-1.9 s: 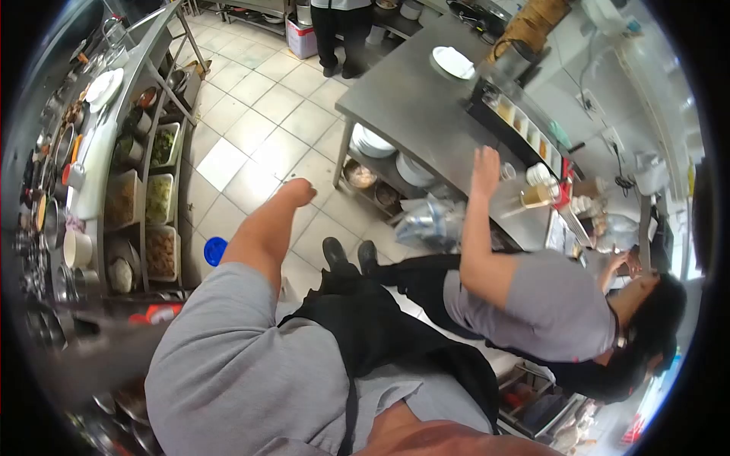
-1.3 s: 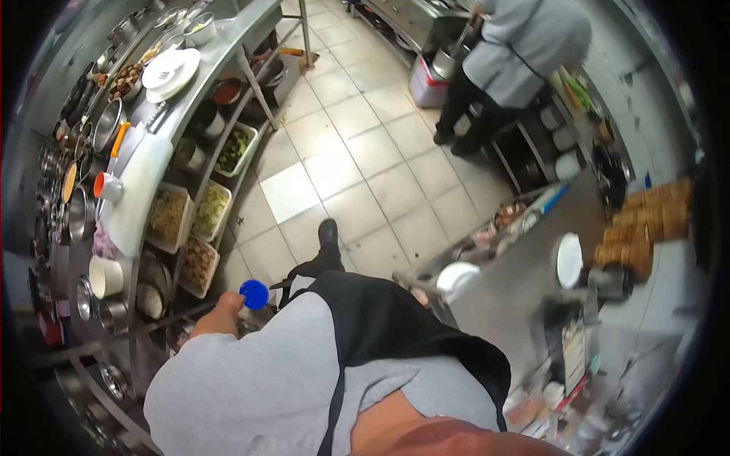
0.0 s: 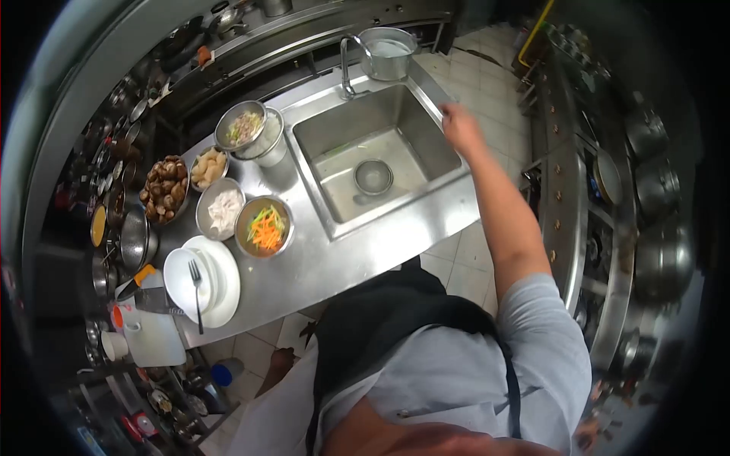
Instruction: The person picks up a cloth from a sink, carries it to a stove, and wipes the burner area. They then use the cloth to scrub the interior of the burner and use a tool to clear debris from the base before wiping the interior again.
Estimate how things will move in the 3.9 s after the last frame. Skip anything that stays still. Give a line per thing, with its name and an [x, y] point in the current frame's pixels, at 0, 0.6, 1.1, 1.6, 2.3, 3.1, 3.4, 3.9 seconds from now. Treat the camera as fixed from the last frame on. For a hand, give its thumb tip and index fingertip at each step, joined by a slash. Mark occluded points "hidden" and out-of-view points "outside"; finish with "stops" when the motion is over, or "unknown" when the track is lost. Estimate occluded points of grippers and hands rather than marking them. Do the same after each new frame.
dark gray scouring cloth: hidden hidden [395, 58] [388, 47] [392, 40] [397, 32] hidden hidden
light blue sponge: [390, 49] [390, 45] [390, 47] [389, 28] [378, 48] [391, 56] [391, 56] hidden
left hand: [292, 352]/[292, 350] [391, 386]/[387, 388] [397, 356]/[393, 357] [391, 347]/[388, 348] [389, 347]/[388, 348] [396, 340]/[396, 342] [402, 352]/[400, 352] [414, 367]/[414, 369]
right hand: [450, 113]/[444, 103] [398, 59]/[395, 50] [398, 51]/[391, 46] [394, 38]/[387, 34] [392, 56]/[379, 55] [399, 23]/[394, 22] [393, 23]/[391, 22] [393, 13]/[397, 15]

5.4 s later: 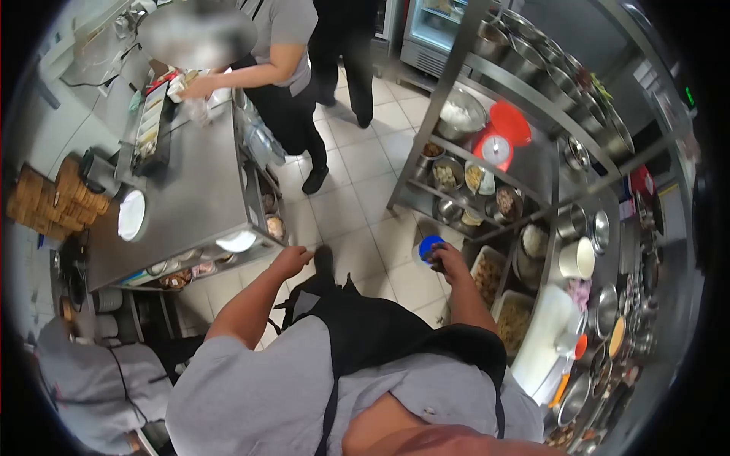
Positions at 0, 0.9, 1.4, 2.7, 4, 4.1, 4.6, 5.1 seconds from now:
dark gray scouring cloth: [435, 258] [432, 48] [492, 35] [610, 146] [648, 252] [648, 256] [642, 263] [642, 258]
left hand: [312, 252]/[307, 258] [398, 11]/[394, 15] [353, 50]/[351, 51] [604, 115]/[599, 114] [654, 214]/[653, 212] [652, 215]/[650, 214] [631, 203]/[629, 200] [634, 204]/[632, 201]
right hand: [436, 250]/[434, 243] [429, 45]/[429, 47] [489, 35]/[495, 35] [615, 149]/[613, 149] [650, 253]/[648, 257] [649, 256]/[649, 260] [643, 265]/[643, 267] [643, 258]/[643, 264]

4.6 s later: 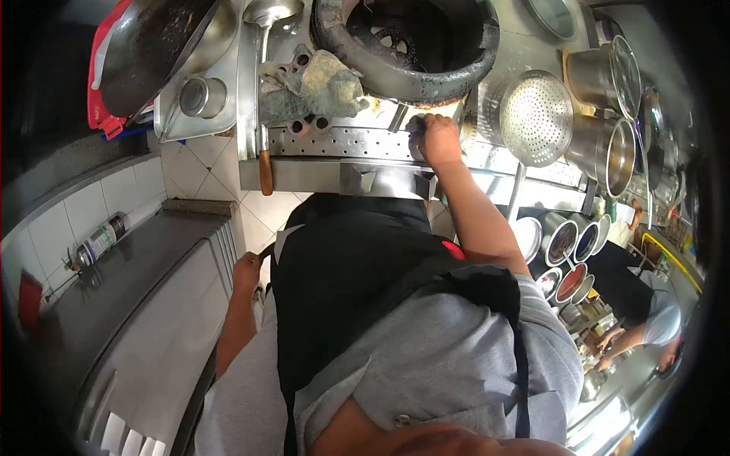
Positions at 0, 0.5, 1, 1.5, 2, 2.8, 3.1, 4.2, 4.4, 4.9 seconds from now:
dark gray scouring cloth: [416, 131] [394, 120] [402, 132] [444, 7] [407, 38] [398, 32] [399, 34] [400, 26] [406, 28] [390, 35]
left hand: [257, 252]/[254, 255] [243, 230]/[241, 235] [236, 220]/[234, 223] [259, 231]/[260, 230] [281, 273]/[282, 275] [277, 267]/[276, 265] [279, 268]/[277, 267] [276, 256]/[278, 257] [281, 262]/[282, 260] [281, 255]/[284, 256]
right hand: [426, 131]/[430, 120] [397, 125]/[411, 105] [406, 127]/[419, 121] [459, 9]/outside [408, 33]/[411, 32] [401, 26]/[406, 26] [398, 28]/[403, 30] [401, 24]/[402, 20] [407, 26]/[407, 23] [394, 33]/[396, 32]

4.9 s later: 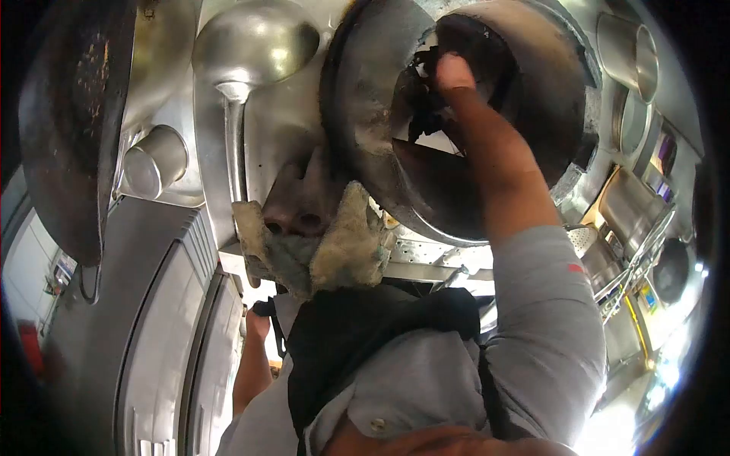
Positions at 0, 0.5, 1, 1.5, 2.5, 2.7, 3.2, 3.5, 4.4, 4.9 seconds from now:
dark gray scouring cloth: [432, 65] [426, 71] [431, 66] [422, 70] [418, 69] [419, 70] [418, 71] [440, 60] [424, 63] [416, 68]
right hand: [440, 67]/[442, 63] [427, 69]/[432, 64] [436, 65]/[435, 59] [421, 78]/[426, 73] [427, 78]/[426, 74] [432, 73]/[431, 72] [430, 75]/[427, 73] [448, 64]/[446, 62] [426, 70]/[426, 66] [421, 76]/[425, 73]

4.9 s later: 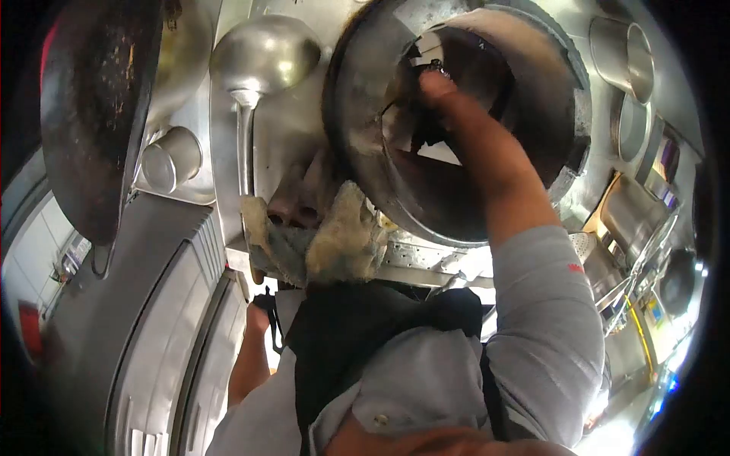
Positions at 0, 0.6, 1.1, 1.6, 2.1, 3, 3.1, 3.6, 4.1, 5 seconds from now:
dark gray scouring cloth: [416, 80] [483, 97] [459, 82] [471, 88] [464, 91] [453, 75] [454, 76] [451, 74] [470, 76] [410, 88]
right hand: [421, 88]/[425, 84] [483, 90]/[486, 90] [464, 73]/[462, 72] [471, 79]/[475, 79] [472, 97]/[475, 88] [456, 76]/[466, 72] [458, 77]/[468, 72] [456, 81]/[468, 75] [467, 84]/[480, 84] [420, 94]/[417, 89]

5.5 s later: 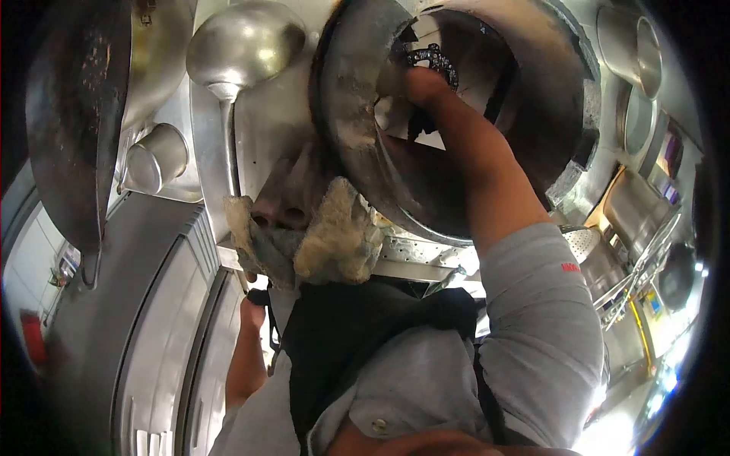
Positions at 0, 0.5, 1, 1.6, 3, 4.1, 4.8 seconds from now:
dark gray scouring cloth: [401, 79] [456, 65] [445, 78] [444, 80] [438, 83] [418, 68] [418, 69]
right hand: [410, 85]/[412, 80] [458, 67]/[452, 60] [438, 83]/[445, 78] [437, 72]/[445, 76] [431, 80]/[441, 76] [430, 73]/[426, 72] [422, 73]/[424, 69]

